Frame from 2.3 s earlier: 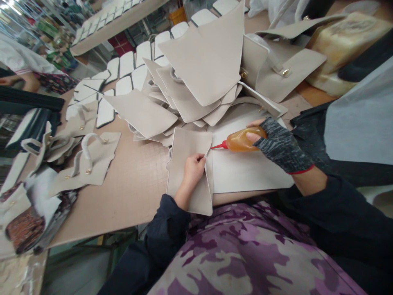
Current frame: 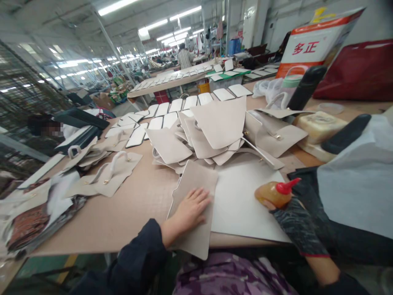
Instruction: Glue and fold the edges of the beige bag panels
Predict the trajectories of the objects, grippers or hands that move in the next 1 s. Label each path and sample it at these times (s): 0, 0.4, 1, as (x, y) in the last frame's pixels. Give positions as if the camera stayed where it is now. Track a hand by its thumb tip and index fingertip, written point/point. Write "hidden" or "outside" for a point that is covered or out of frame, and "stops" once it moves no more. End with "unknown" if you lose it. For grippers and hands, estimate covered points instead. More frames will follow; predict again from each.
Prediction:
beige bag panel with handle: (193, 208) (196, 210) (202, 215)
left hand: (201, 215)/(209, 196) (181, 200)/(179, 192) (182, 210)/(182, 189)
right hand: (268, 197)/(276, 187) (222, 208)/(219, 199) (209, 184)/(207, 182)

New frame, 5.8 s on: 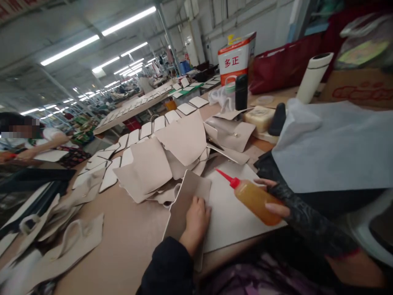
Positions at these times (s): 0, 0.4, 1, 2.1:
amber glue bottle with red nozzle: (257, 201) (249, 197) (235, 194) (235, 216)
right hand: (263, 200)/(257, 181) (258, 192)/(255, 187) (239, 188)/(239, 184) (240, 207)/(237, 203)

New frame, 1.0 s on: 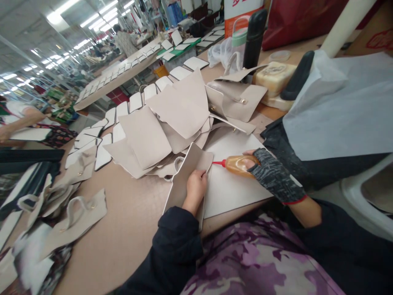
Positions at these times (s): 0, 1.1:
amber glue bottle with red nozzle: (242, 166) (241, 187)
right hand: (248, 159)/(246, 155) (247, 178)/(243, 174)

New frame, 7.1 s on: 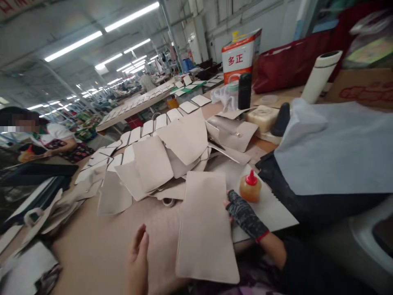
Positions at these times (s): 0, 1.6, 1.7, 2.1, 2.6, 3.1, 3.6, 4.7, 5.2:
amber glue bottle with red nozzle: (250, 188) (258, 214) (256, 213) (247, 200) (247, 193) (249, 195) (252, 212) (265, 261) (287, 191)
beige bag panel with handle: (206, 227) (198, 225) (197, 225) (197, 225) (198, 223) stops
left hand: (156, 231)/(155, 225) (211, 211)/(212, 205) (210, 211)/(212, 205) (211, 212)/(212, 205) (212, 212)/(212, 205) (212, 212)/(211, 205) (212, 212)/(212, 205) (214, 212)/(213, 205) (217, 220)/(219, 212)
right hand: (221, 201)/(221, 195) (264, 204)/(259, 196) (262, 203)/(256, 196) (252, 192)/(247, 187) (249, 182)/(243, 180) (250, 183)/(243, 181) (252, 197)/(246, 197) (262, 236)/(254, 237) (296, 191)/(269, 179)

